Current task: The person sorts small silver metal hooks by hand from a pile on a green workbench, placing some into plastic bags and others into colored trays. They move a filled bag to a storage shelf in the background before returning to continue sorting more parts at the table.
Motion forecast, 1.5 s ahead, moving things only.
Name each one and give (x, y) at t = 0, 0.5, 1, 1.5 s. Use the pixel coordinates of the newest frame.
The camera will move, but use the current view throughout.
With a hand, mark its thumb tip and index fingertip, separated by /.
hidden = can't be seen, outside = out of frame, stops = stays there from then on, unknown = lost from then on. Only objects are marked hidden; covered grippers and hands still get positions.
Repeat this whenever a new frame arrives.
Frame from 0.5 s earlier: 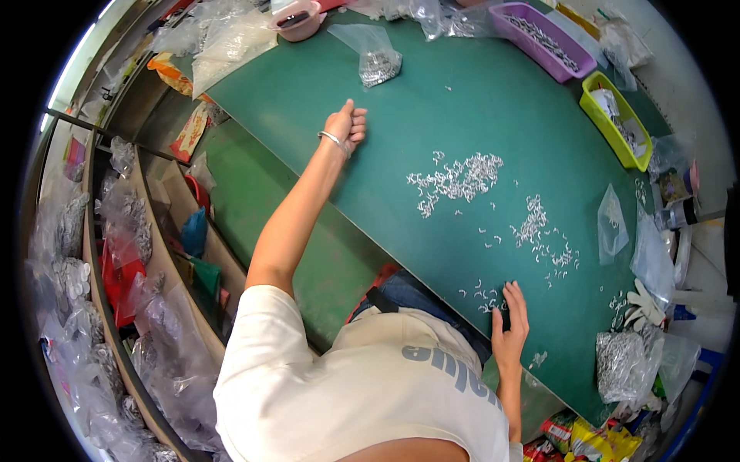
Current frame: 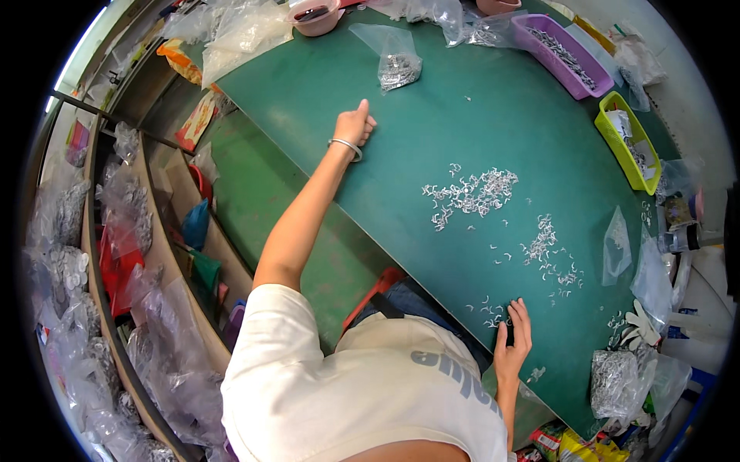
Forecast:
handful of small silver hooks: hidden (429, 172) (567, 283) hidden
left hand: (367, 100)/(371, 121) (433, 150)/(443, 149) (570, 284)/(586, 278) (460, 101)/(451, 96)
right hand: (505, 323)/(509, 309) (529, 307)/(535, 285) (578, 269)/(574, 256) (567, 284)/(555, 302)

